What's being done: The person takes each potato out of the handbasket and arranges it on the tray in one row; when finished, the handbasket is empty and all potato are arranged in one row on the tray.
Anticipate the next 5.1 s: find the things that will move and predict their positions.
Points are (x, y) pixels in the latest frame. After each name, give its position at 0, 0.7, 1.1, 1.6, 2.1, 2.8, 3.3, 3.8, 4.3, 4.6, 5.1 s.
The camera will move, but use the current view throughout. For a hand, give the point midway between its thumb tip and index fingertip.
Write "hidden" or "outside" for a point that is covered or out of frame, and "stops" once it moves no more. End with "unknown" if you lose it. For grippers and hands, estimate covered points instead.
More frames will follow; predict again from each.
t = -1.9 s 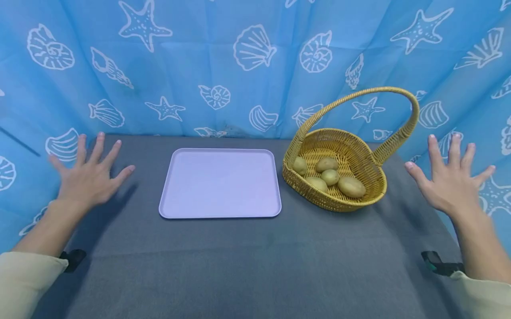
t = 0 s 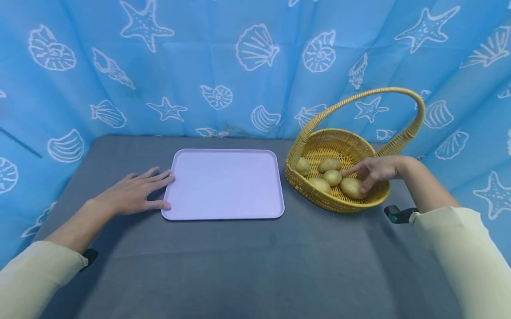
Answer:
large brown potato: (353, 188) (354, 184) (346, 174) (287, 187) (221, 192) (182, 205) stops
right hand: (356, 183) (357, 179) (351, 170) (290, 184) (224, 189) (185, 199) (190, 198) (242, 194) (325, 170) (340, 155) (343, 162)

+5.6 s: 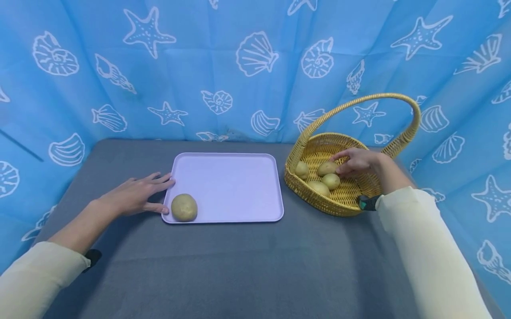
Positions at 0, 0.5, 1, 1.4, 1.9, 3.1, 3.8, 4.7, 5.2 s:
oblong brown potato: (328, 168) (330, 163) (326, 160) (309, 173) (276, 186) (210, 211) stops
right hand: (338, 167) (339, 159) (336, 156) (317, 169) (284, 183) (218, 208) (249, 200) (337, 173) (337, 177)

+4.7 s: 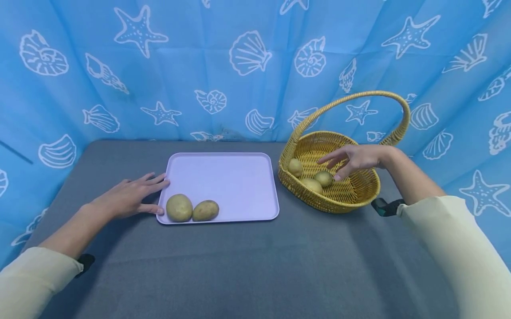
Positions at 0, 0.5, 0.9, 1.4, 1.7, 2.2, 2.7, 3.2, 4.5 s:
small greenish potato: (323, 179) (323, 179) (323, 178) (325, 177) (324, 177) (296, 187) (247, 209) (225, 213) (226, 211)
right hand: (331, 171) (331, 174) (327, 177) (330, 177) (328, 177) (301, 189) (252, 211) (228, 214) (304, 185)

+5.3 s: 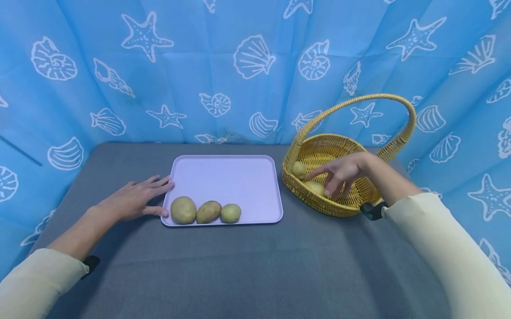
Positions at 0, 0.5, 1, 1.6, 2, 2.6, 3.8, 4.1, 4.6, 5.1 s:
round yellow potato: (315, 189) (313, 188) (314, 183) (302, 178) (274, 192) (249, 210) stops
right hand: (321, 185) (317, 188) (316, 181) (305, 178) (277, 193) (252, 211) (305, 183) (311, 172) (308, 168) (303, 170)

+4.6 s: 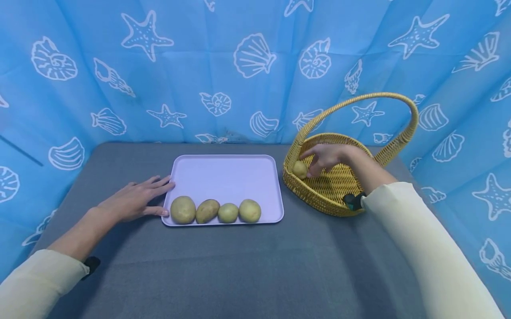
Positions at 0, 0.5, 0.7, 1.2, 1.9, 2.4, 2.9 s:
small yellow potato: (299, 169) (298, 169) (298, 168) (301, 164) (311, 165) (286, 191) (269, 210)
right hand: (309, 168) (304, 169) (304, 173) (309, 170) (316, 168) (291, 194) (278, 213)

